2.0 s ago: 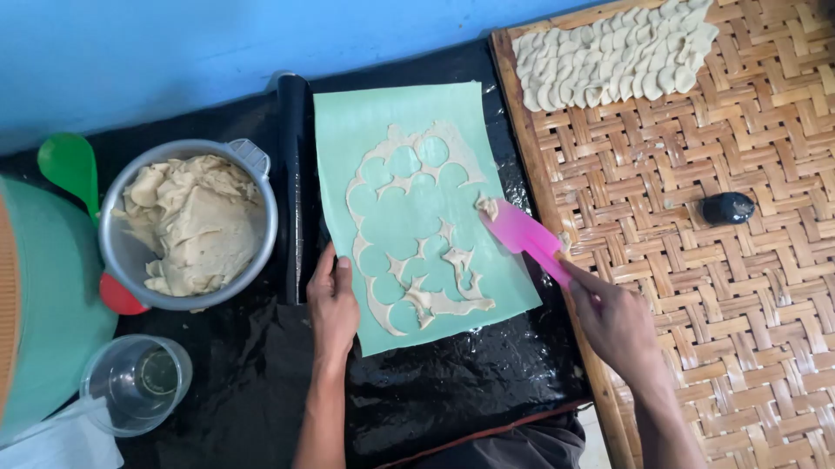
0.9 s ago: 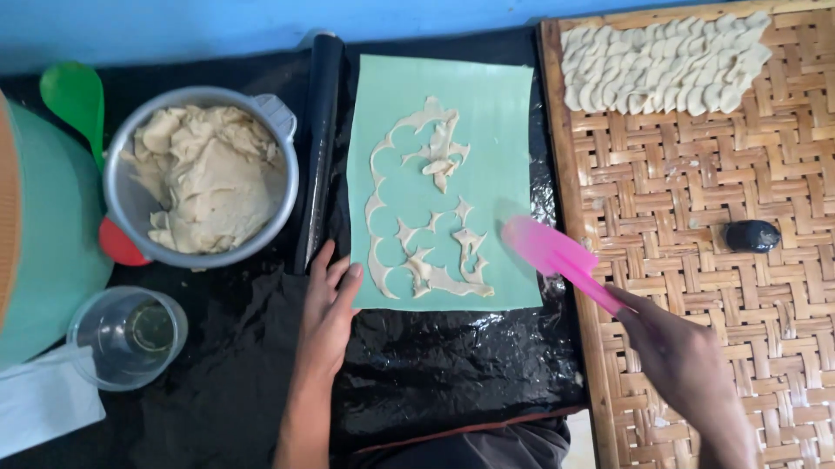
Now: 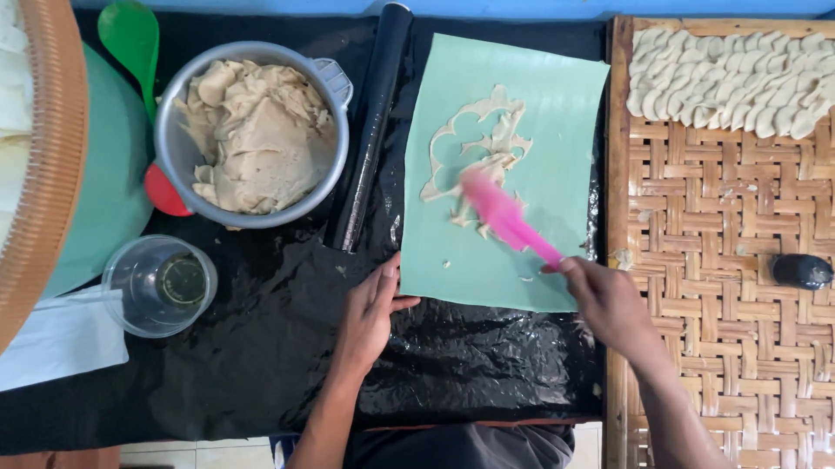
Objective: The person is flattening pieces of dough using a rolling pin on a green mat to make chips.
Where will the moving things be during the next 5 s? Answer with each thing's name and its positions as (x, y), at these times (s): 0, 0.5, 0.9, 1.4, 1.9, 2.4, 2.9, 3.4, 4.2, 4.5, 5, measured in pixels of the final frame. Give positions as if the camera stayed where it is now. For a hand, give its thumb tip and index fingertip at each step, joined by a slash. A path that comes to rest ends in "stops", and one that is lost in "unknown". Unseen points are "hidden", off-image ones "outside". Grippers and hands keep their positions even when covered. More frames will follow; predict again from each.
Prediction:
pink spatula: (511, 224) (603, 282) (534, 250) (591, 222) (581, 169) (565, 202) (500, 166) (543, 247) (506, 261) (502, 267) (528, 287)
green mat: (500, 177) (503, 178) (501, 181) (505, 199) (494, 213) (487, 213) (491, 220) (491, 215) (497, 196) stops
leftover dough piece: (483, 176) (492, 178) (492, 173) (495, 177) (495, 177) (495, 177) (468, 227) (483, 250) (466, 231) (465, 233) (465, 261)
left hand: (388, 266)/(408, 250) (413, 279)/(408, 252) (418, 291)/(407, 251) (407, 301)/(402, 264) (400, 295)/(396, 266) (395, 294)/(393, 266) (393, 293)/(390, 266) (392, 285)/(393, 264) (405, 281)/(402, 259) (406, 282)/(404, 259) (408, 287)/(398, 261)
right hand: (563, 264)/(552, 269) (666, 345)/(660, 304) (576, 288)/(570, 256) (649, 275)/(611, 285) (604, 214)/(605, 211) (604, 255)/(607, 252) (541, 186)/(551, 186) (612, 271)/(585, 240) (548, 337)/(544, 290) (549, 351)/(540, 290) (567, 361)/(568, 321)

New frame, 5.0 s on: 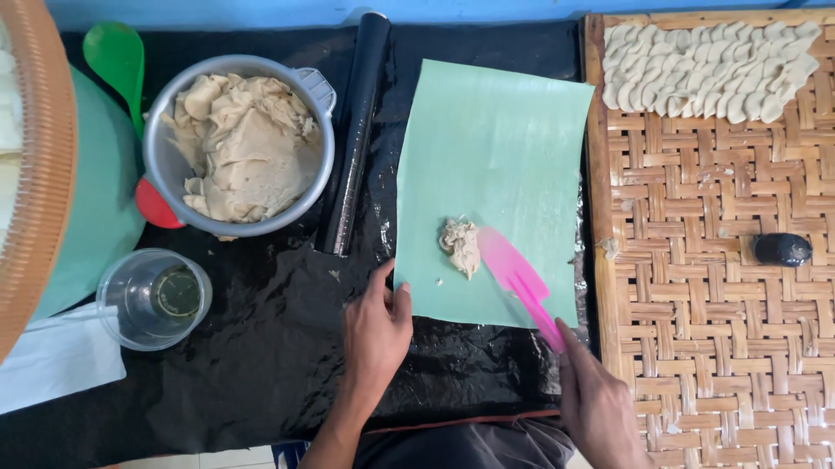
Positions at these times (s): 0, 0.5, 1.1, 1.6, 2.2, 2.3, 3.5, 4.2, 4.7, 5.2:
pink spatula: (523, 287) (636, 202) (617, 206) stops
black rolling pin: (355, 134) (365, 144) (444, 246) (455, 251) (463, 239) (464, 230) (453, 217) (451, 218) stops
left hand: (405, 289)/(395, 264) (383, 212)/(325, 164) (377, 271)/(394, 230) (389, 270)/(419, 228) (392, 266)/(420, 213) (403, 262)/(418, 210) (413, 257)/(414, 210) stops
right hand: (563, 359)/(563, 319) (624, 268)/(651, 240) (532, 342)/(500, 313) (545, 274)/(556, 240) (507, 257)/(492, 241) (498, 274)/(479, 255) (486, 273)/(493, 237) (487, 294)/(492, 240) (513, 280)/(521, 264) (477, 270)/(483, 256)

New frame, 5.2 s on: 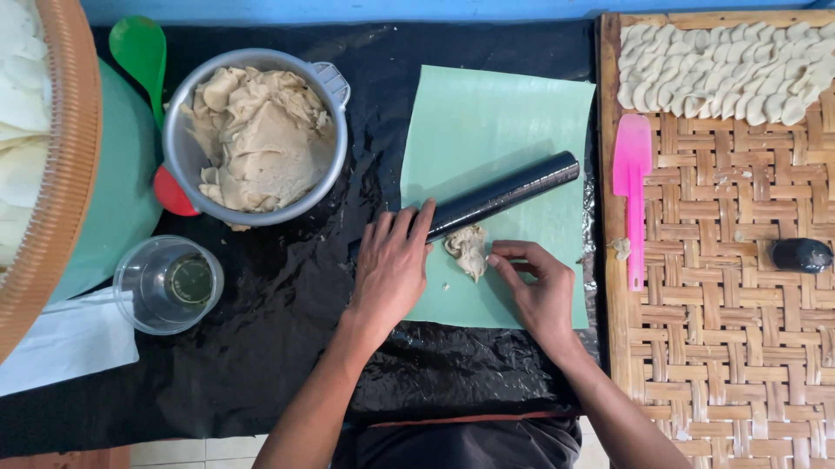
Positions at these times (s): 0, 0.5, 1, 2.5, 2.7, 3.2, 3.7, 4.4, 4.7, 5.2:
black rolling pin: (465, 208) (466, 210) (466, 209) (482, 238) (489, 221) (487, 230) (478, 262) (476, 267) (477, 292) (479, 299)
left hand: (424, 246)/(427, 201) (426, 247)/(427, 200) (426, 246)/(427, 202) (462, 227)/(438, 181) (465, 177)/(431, 126) (454, 257)/(444, 213) (462, 275)/(437, 216) (448, 287)/(434, 234) (422, 332)/(435, 287) (439, 317)/(439, 283)
right hand: (493, 259)/(499, 245) (476, 271)/(506, 279) (490, 277)/(517, 271) (523, 210)/(531, 168) (536, 156)/(555, 120) (555, 187)/(548, 184) (533, 235)/(535, 194) (527, 267)/(552, 221) (526, 333)/(543, 291) (525, 324)/(553, 288)

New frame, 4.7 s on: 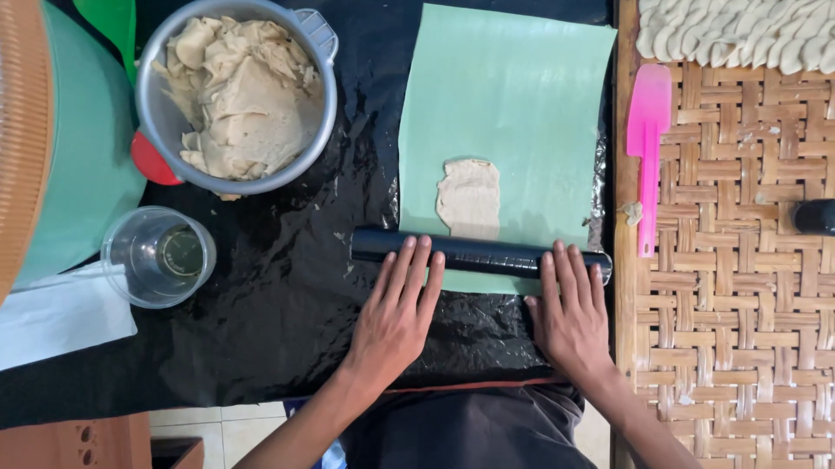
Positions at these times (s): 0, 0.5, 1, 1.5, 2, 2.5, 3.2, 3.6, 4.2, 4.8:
black rolling pin: (480, 255) (483, 263) (484, 242) (493, 172) (498, 192) (487, 240) (488, 176) (481, 146) (483, 197) (481, 128)
green mat: (504, 151) (504, 151) (504, 151) (504, 151) (518, 146) (504, 173) stops
left hand: (423, 297)/(435, 251) (440, 282)/(440, 247) (450, 263)/(434, 213) (476, 128)/(441, 66) (481, 212)/(459, 167) (455, 270)/(447, 232) (469, 127)/(429, 69) (469, 116)/(456, 90) (453, 222)/(444, 183) (460, 68)/(424, 8)
right hand: (531, 297)/(550, 253) (530, 288)/(562, 252) (524, 260)/(539, 216) (531, 133)/(552, 84) (539, 41)/outside (509, 170)/(515, 113) (526, 125)/(541, 73) (553, 27)/outside (534, 202)/(542, 166) (532, 65)/(547, 16)

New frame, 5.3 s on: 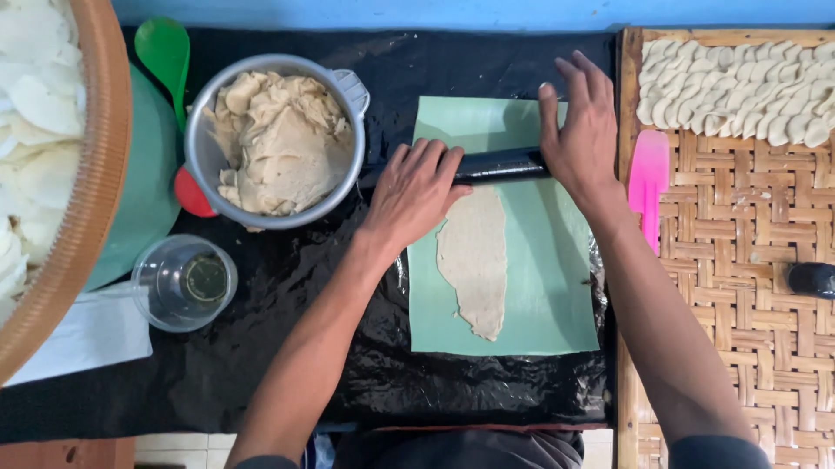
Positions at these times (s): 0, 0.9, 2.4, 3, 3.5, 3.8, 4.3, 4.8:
black rolling pin: (480, 168) (483, 257) (479, 212) (478, 281) (480, 293) (482, 250) (380, 189) (372, 208)
left hand: (466, 193)/(456, 152) (457, 280)/(440, 237) (450, 181)/(427, 138) (423, 317)/(440, 268) (447, 321)/(440, 279) (450, 316)/(429, 276) (373, 256)/(340, 229) (394, 273)/(362, 241)
right hand: (555, 86)/(565, 64) (537, 285)/(549, 239) (522, 175)/(547, 130) (527, 327)/(549, 284) (527, 334)/(542, 313) (540, 324)/(527, 294) (649, 279)/(668, 263) (636, 222)/(659, 231)

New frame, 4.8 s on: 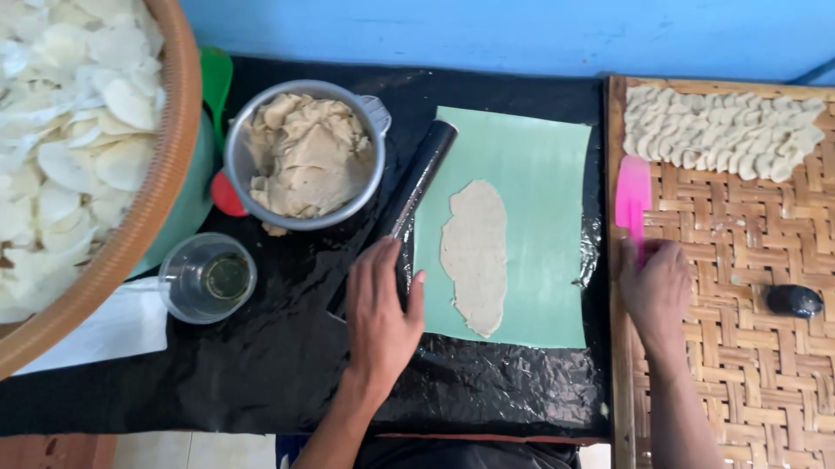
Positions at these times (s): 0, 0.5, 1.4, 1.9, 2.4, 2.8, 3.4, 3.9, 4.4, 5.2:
pink spatula: (634, 224) (573, 207) (256, 206) (270, 213) (274, 213) (338, 196) (485, 268) (496, 305) (511, 304) (495, 289)
black rolling pin: (393, 219) (416, 222) stops
small oblong dough lump: hidden hidden hidden hidden hidden (374, 164) (496, 245) (492, 270) (498, 266) (507, 257)
left hand: (417, 269)/(391, 239) (448, 259)/(430, 227) (294, 189)/(294, 197) (316, 174)/(307, 199) (316, 168)/(310, 199) (335, 180)/(334, 192) (478, 316)/(467, 266) (500, 344)/(493, 291) (522, 345)/(502, 285) (490, 309)/(503, 278)
right hand: (632, 240)/(654, 250) (574, 246)/(557, 242) (357, 187)/(353, 176) (352, 187)/(346, 174) (353, 186)/(342, 172) (401, 200)/(391, 180) (537, 322)/(581, 299) (539, 316)/(555, 291) (537, 316)/(555, 290) (530, 314)/(547, 296)

